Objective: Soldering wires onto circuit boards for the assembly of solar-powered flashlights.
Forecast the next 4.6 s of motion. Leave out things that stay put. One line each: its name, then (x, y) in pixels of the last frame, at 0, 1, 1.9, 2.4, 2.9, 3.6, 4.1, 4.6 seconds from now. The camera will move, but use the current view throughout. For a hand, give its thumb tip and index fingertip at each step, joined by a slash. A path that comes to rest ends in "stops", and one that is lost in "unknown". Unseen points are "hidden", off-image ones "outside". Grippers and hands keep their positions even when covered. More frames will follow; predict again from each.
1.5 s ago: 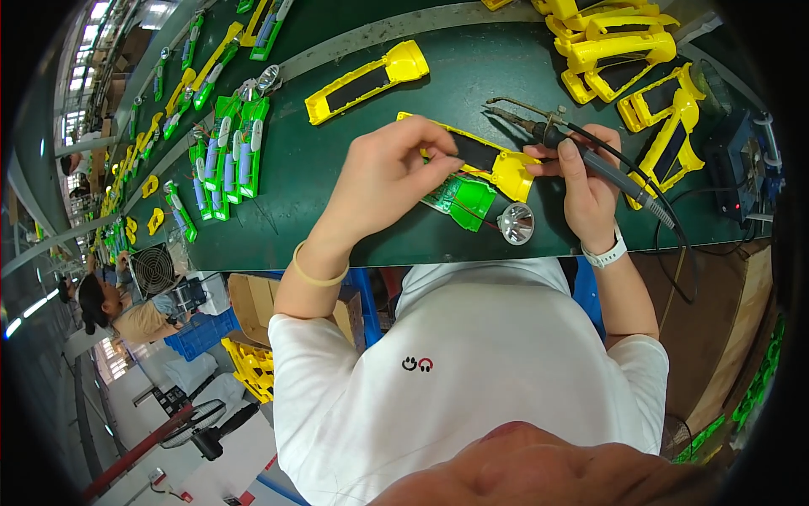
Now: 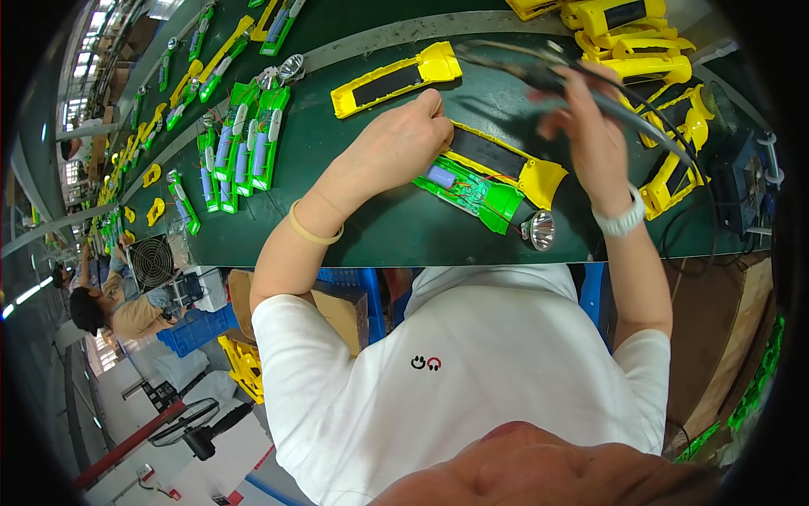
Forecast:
soldering iron with solder feeder: (594, 101) (625, 159) (612, 165) (604, 159) (647, 197) (614, 214) (605, 212) (615, 211)
yellow solar panel shell: (490, 156) (484, 188) outside stops
green flashlight body with reflector: (465, 191) (475, 221) outside stops
yellow solar panel shell: (396, 81) (528, 107) (518, 115) (496, 134) (504, 130) stops
green flashlight body with reflector: hidden hidden outside (489, 171) (497, 167) stops
left hand: (440, 145)/(437, 141) (427, 213)/(431, 178) outside (442, 190)/(444, 134) (441, 140)/(403, 77) (490, 183)/(490, 175) (483, 175)/(485, 172) (484, 179)/(486, 170)
right hand: (573, 85)/(561, 69) (633, 163)/(622, 140) (624, 182)/(612, 161) (614, 158)/(601, 136) (670, 220)/(656, 185) (595, 203)/(611, 195) (576, 205)/(594, 195) (599, 203)/(610, 193)

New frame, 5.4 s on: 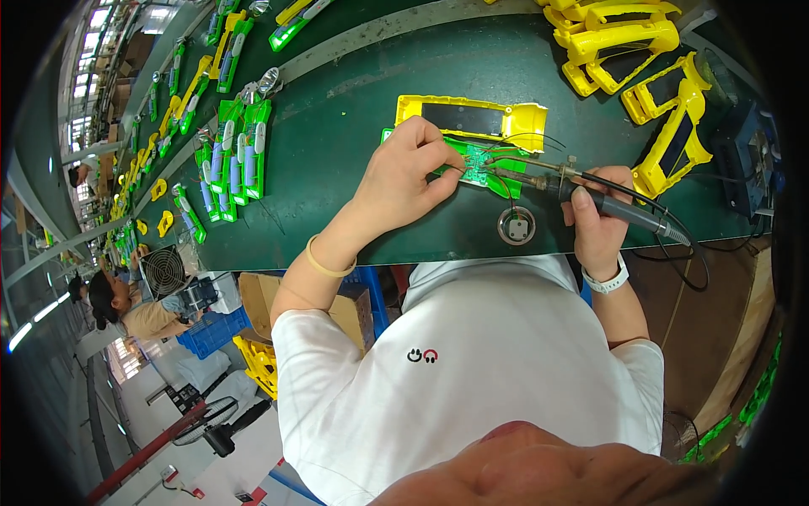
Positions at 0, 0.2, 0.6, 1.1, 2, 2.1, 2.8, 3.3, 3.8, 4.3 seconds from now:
soldering iron with solder feeder: (597, 200) (587, 197) (591, 195) (603, 204) (586, 201) (589, 202) (642, 187) (611, 120) (606, 149) (587, 143)
left hand: (452, 174)/(456, 167) (450, 175)/(454, 166) (448, 174)/(454, 167) (454, 180)/(456, 163) (444, 185)/(465, 170) (444, 185)/(465, 170) (494, 151)/(489, 142) (500, 162)/(500, 155) (475, 136)/(476, 132) (470, 138)/(473, 138)
right hand: (574, 193)/(593, 180) (563, 193)/(581, 182) (568, 190)/(586, 178) (584, 199)/(599, 185) (559, 197)/(579, 186) (568, 195)/(585, 183) (654, 187)/(648, 172) (603, 110)/(605, 100) (594, 141)/(606, 132) (564, 143)/(580, 128)

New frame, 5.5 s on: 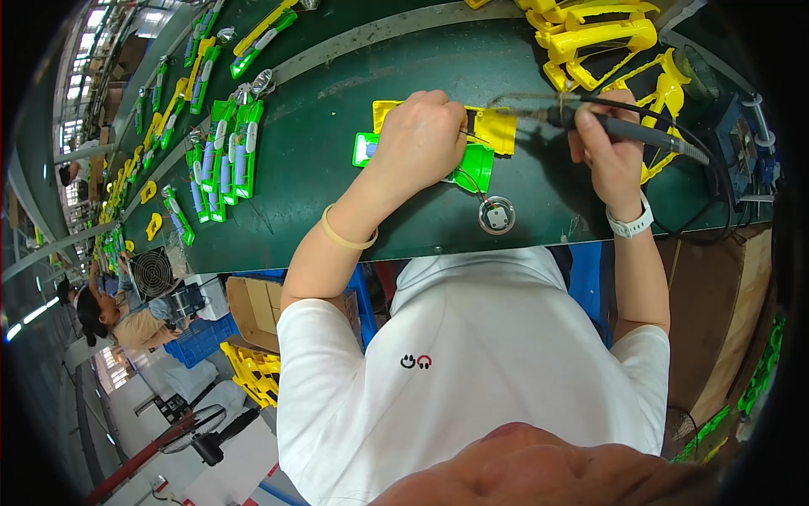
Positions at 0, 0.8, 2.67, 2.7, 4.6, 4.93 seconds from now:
soldering iron with solder feeder: (597, 123) (573, 118) (513, 130) (514, 131) (684, 146) (672, 137)
yellow solar panel shell: (445, 124) (459, 134) (448, 128) (448, 128) (469, 121) (466, 168)
green flashlight body with reflector: (427, 159) (427, 159) (427, 159) (427, 159) (427, 159) (452, 187)
yellow solar panel shell: (661, 120) (661, 120) (661, 120) (661, 120) (625, 150) (629, 158)
left hand: (461, 126)/(453, 124) (469, 145)/(465, 137) (406, 132)/(405, 129) (406, 131)/(404, 129) (438, 129)/(433, 105) (427, 194)/(436, 161)
right hand: (573, 115)/(585, 108) (550, 109)/(554, 101) (487, 135)/(508, 122) (487, 134)/(507, 121) (692, 148)/(694, 123) (670, 141)/(673, 113)

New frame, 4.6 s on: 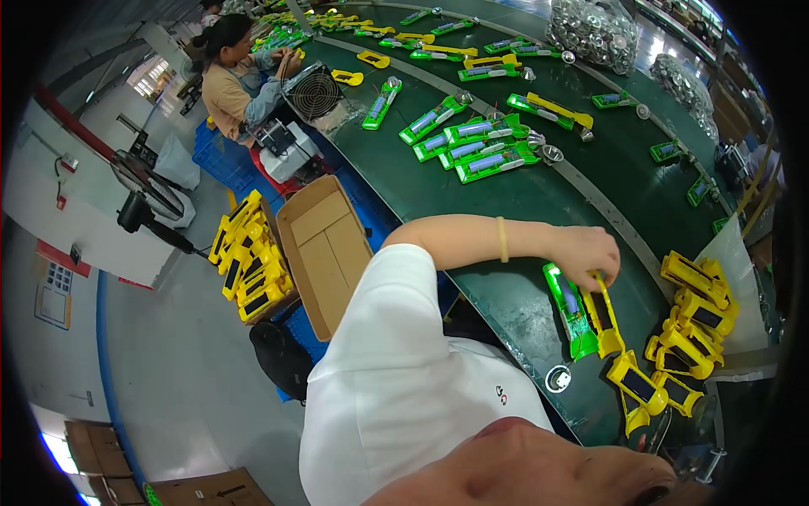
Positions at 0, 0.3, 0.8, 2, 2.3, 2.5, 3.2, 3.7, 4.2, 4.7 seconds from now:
soldering iron with solder feeder: (660, 433) (660, 422) (639, 481) (640, 345) (635, 336) (643, 338) (632, 382) (609, 379) (598, 378) (611, 380)
yellow solar panel shell: (600, 314) (580, 329) (646, 167) (628, 158) stops
green flashlight body with reflector: (570, 310) (565, 331) (637, 174) (612, 163) stops
yellow solar panel shell: (632, 407) (632, 411) (628, 417) (603, 296) (589, 293) (593, 302) (586, 286) stops
green flashlight body with reflector: hidden hidden hidden (573, 303) (575, 322) (573, 318) (566, 291) (570, 303) stops
yellow solar panel shell: (637, 382) (634, 390) (629, 399) (650, 311) stops
left hand: (588, 300)/(598, 287) (547, 319)/(576, 312) (620, 175)/(631, 154) (540, 293)/(574, 278) (547, 318)/(576, 301) (555, 304)/(585, 277) (537, 280)/(572, 250) (553, 310)/(564, 310) (552, 306)/(560, 303) (557, 304)/(563, 303)
right hand: (664, 435)/(676, 427) (658, 422)/(671, 412) (634, 493)/(646, 478) (644, 360)/(646, 344) (641, 343)/(641, 327) (651, 351)/(654, 338) (635, 379)/(641, 375) (605, 374)/(616, 375) (586, 367)/(601, 372) (608, 370)/(613, 374)

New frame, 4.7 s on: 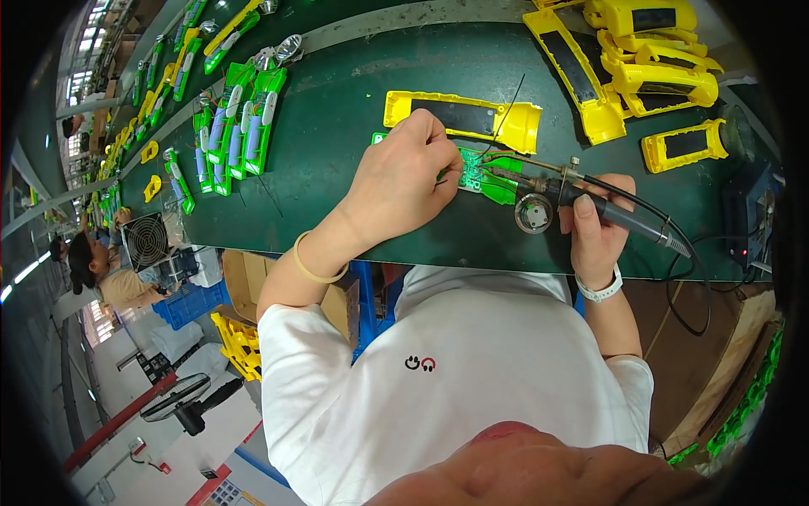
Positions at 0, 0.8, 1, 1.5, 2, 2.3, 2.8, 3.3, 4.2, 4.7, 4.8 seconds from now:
soldering iron with solder feeder: (594, 205) (593, 211) (593, 213) (577, 213) (600, 213) (632, 216) (641, 211) (594, 221) (585, 215) (574, 214) (576, 214)
left hand: (445, 176)/(448, 172) (437, 187)/(447, 173) (436, 192)/(459, 181) (434, 197)/(460, 180) (436, 195)/(461, 179) (444, 190)/(464, 169) (471, 163)/(479, 158) (463, 161)/(466, 144) stops
right hand: (579, 200)/(594, 190) (569, 206)/(591, 192) (569, 206)/(590, 194) (548, 209)/(574, 194) (587, 209)/(604, 194) (635, 212)/(640, 197) (647, 207)/(647, 196) (574, 213)/(593, 204) (561, 212)/(583, 200) (548, 212)/(569, 199) (549, 211)/(572, 200)

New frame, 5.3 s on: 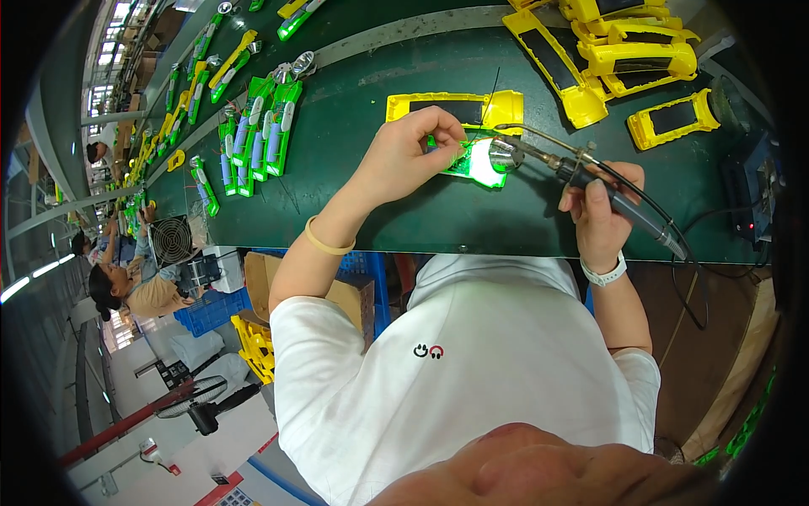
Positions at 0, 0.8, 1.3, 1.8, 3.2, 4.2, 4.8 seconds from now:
soldering iron with solder feeder: (600, 190) (632, 119) (579, 133) (581, 163) (576, 138) (518, 151) (508, 149)
yellow solar panel shell: (454, 111) (454, 111) (450, 124) (449, 126) (457, 136) (447, 136) (447, 136)
green flashlight body with reflector: (449, 159) (445, 155) (415, 150) (416, 165) stops
right hand: (591, 183)/(600, 171) (639, 114)/(631, 102) (565, 131)/(580, 113) (562, 161)/(581, 149) (554, 129)/(563, 116) (490, 152)/(502, 145) (478, 153)/(489, 153)

